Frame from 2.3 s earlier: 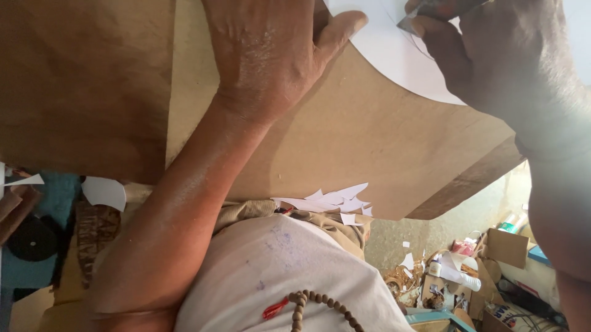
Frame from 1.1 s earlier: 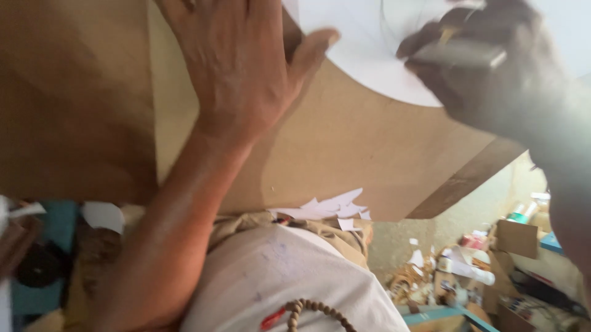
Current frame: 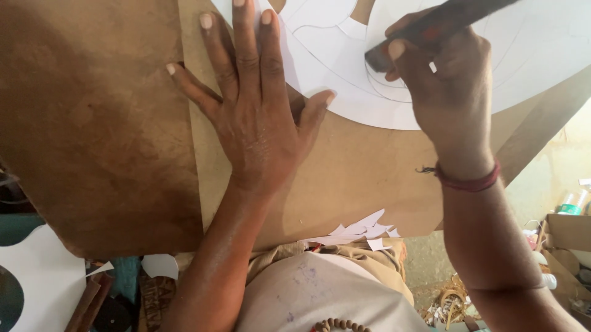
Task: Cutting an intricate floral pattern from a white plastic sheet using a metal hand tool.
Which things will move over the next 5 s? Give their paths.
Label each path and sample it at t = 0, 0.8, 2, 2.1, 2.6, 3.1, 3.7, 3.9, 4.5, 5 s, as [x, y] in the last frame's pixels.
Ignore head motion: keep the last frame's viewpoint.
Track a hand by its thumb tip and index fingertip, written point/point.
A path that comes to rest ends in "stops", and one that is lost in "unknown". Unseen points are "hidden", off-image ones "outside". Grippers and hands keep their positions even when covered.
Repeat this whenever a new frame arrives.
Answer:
flat metal cutting blade: [443, 24] [450, 20] [463, 24] [463, 19] [456, 77] [522, 71] [498, 79] [501, 83] [547, 72] [544, 78]
round white floral-pattern sheet: [388, 51] [388, 33] [377, 51] [376, 45] [417, 17] [420, 23] [412, 21] [412, 21] [406, 13] [404, 1]
pointed white sheet offcut: hidden [336, 45] [336, 45] [336, 45] [319, 122] [409, 148] [409, 148] [409, 148] [409, 148] [415, 160]
left hand: [333, 96]/[264, 23] [332, 92]/[258, 13] [337, 92]/[259, 23] [338, 87]/[260, 15] [323, 103]/[258, 16] [336, 105]/[299, 43] [393, 208]/[400, 160] [355, 128]/[331, 71] [403, 165]/[413, 119] [404, 164]/[405, 120]
right hand: [401, 38]/[402, 26] [400, 48]/[398, 47] [410, 36]/[415, 36] [411, 34]/[415, 26] [378, 98]/[377, 91] [434, 70]/[438, 67] [444, 72]/[447, 64] [444, 78]/[449, 70] [484, 74]/[479, 77] [477, 79]/[477, 82]

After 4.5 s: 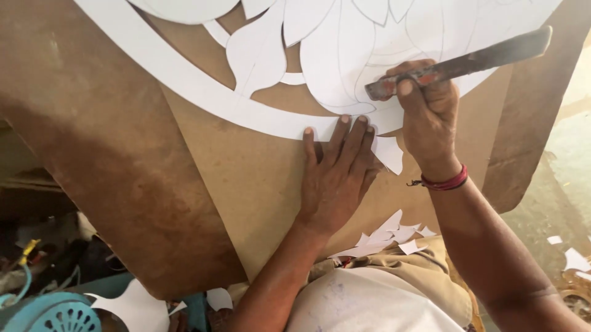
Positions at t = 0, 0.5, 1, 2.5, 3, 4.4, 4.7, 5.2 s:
flat metal cutting blade: [459, 66] [465, 69] [456, 80] [460, 134] [462, 131] [431, 42] [375, 49] [369, 54]
round white floral-pattern sheet: [337, 46] [331, 39] [331, 18] [286, 34] [289, 30] [253, 71] [250, 82] [249, 87]
pointed white sheet offcut: [389, 154] [373, 169] [378, 211] stops
left hand: [377, 171]/[370, 131] [378, 170]/[364, 132] [343, 147]/[328, 115] [348, 174]/[340, 150] [351, 179]/[341, 152] [332, 142]/[309, 92] [334, 133]/[309, 90] [333, 132]/[307, 89]
right hand: [407, 81]/[403, 86] [406, 85]/[406, 89] [397, 95]/[387, 93] [415, 141]/[415, 125] [412, 137]/[408, 129] [380, 56]/[380, 50] [367, 51]/[374, 57] [367, 55]/[369, 59]

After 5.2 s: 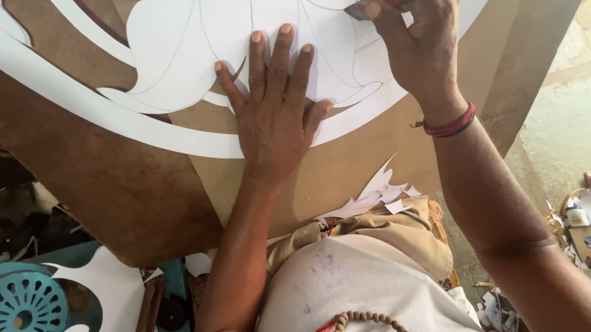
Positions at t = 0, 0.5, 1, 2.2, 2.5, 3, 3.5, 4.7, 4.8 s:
flat metal cutting blade: [379, 6] outside outside outside [431, 5] [448, 19] outside outside outside
round white floral-pattern sheet: [240, 46] [224, 48] [227, 47] [255, 41] [255, 39] [261, 31] [256, 22] [246, 34] [248, 35]
left hand: [335, 98]/[306, 49] [336, 97]/[319, 34] [338, 106]/[313, 42] [340, 104]/[319, 50] [338, 100]/[320, 48] [339, 101]/[318, 49] [338, 111]/[315, 56] [332, 107]/[312, 48] [331, 107]/[312, 48]
right hand: [377, 7]/[379, 12] [378, 8]/[370, 6] [361, 7]/[359, 8] [373, 21]/[375, 21] [378, 27]/[376, 24] [377, 38]/[377, 34] outside outside outside

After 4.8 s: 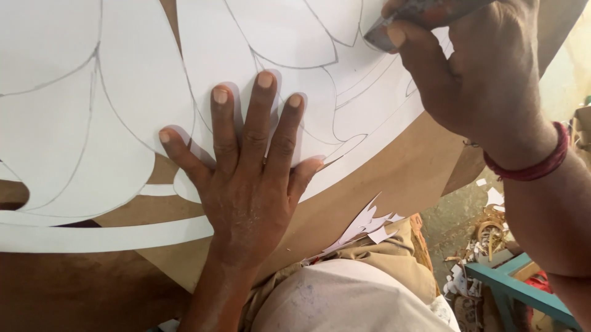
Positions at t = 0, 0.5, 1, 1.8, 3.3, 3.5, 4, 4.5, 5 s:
flat metal cutting blade: [425, 14] [452, 20] [478, 29] [590, 48] [537, 5] [533, 20] [525, 48] [520, 56] [553, 66]
round white floral-pattern sheet: [208, 88] [206, 94] [205, 93] [193, 56] [201, 1] [204, 5] [201, 12] [201, 9] [200, 17]
left hand: [322, 163]/[293, 99] [323, 166]/[296, 98] [322, 165]/[293, 98] [328, 179]/[315, 112] [394, 130]/[374, 54] [397, 131]/[374, 54] [401, 129]/[378, 51] [405, 128]/[376, 48] [393, 123]/[374, 47]
right hand: [416, 35]/[405, 37] [398, 46]/[403, 40] [416, 61]/[407, 39] [472, 70]/[488, 48] [517, 5]/outside [501, 19]/[504, 10] [471, 41]/[473, 30] [457, 53]/[454, 45] [474, 54]/[472, 47]

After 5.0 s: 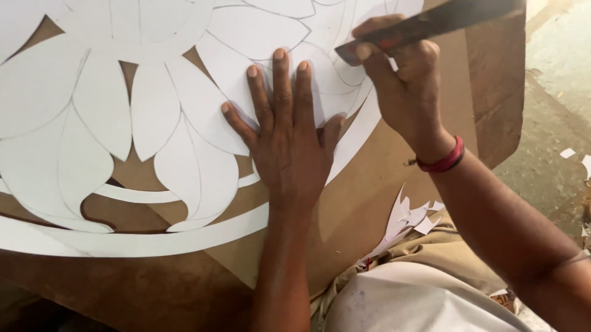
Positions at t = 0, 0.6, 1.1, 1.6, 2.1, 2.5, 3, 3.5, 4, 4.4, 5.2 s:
flat metal cutting blade: [429, 25] [349, 28] [373, 12] outside outside outside [282, 12] [290, 17] [298, 22] [317, 2] outside
round white floral-pattern sheet: [180, 92] [180, 94] [175, 95] [168, 101] [167, 102] [168, 103] [167, 105] [168, 107] [167, 107] [159, 106] [198, 120]
left hand: [343, 112]/[301, 64] [344, 111]/[298, 63] [339, 112]/[296, 64] [332, 117]/[293, 72] [330, 120]/[291, 74] [330, 119]/[289, 73] [327, 122]/[284, 72] [329, 118]/[284, 72] [326, 119]/[285, 74] [332, 124]/[289, 74] [240, 192]/[225, 141]
right hand: [367, 42]/[363, 37] [345, 40]/[342, 39] [343, 43]/[345, 39] [309, 7]/[306, 9] [301, 7]/[295, 11] [304, 7]/[307, 9] [304, 1]/[309, 4] [306, 8]/[306, 3] [312, 15]/[310, 16] [312, 17]/[316, 13] [329, 49]/[321, 44]

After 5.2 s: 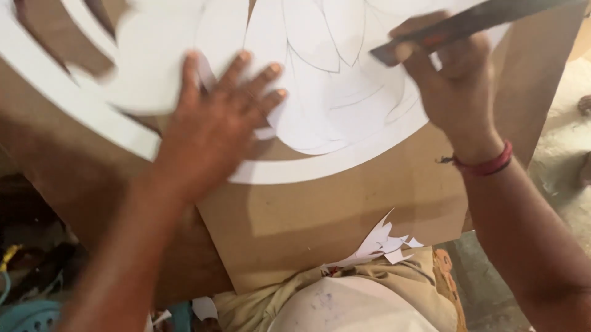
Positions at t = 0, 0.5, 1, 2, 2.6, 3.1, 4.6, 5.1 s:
flat metal cutting blade: [466, 24] [384, 37] [361, 49] [369, 52] [407, 38] [382, 42] [525, 131] [570, 27]
round white floral-pattern sheet: [268, 60] [294, 76] [285, 90] [283, 79] [292, 66] [291, 69] [304, 43] [289, 17]
left hand: [269, 139]/[279, 88] [301, 140]/[276, 76] [303, 139]/[281, 77] [304, 138]/[281, 76] [309, 134]/[283, 74] [313, 132]/[284, 70] [317, 133]/[285, 70] [322, 137]/[290, 75]
right hand: [402, 48]/[398, 41] [333, 66]/[332, 65] [330, 67]/[327, 64] [334, 83]/[328, 77] [371, 53]/[372, 46] [364, 50]/[364, 38] [466, 119]/[470, 113] [560, 18]/[555, 7]

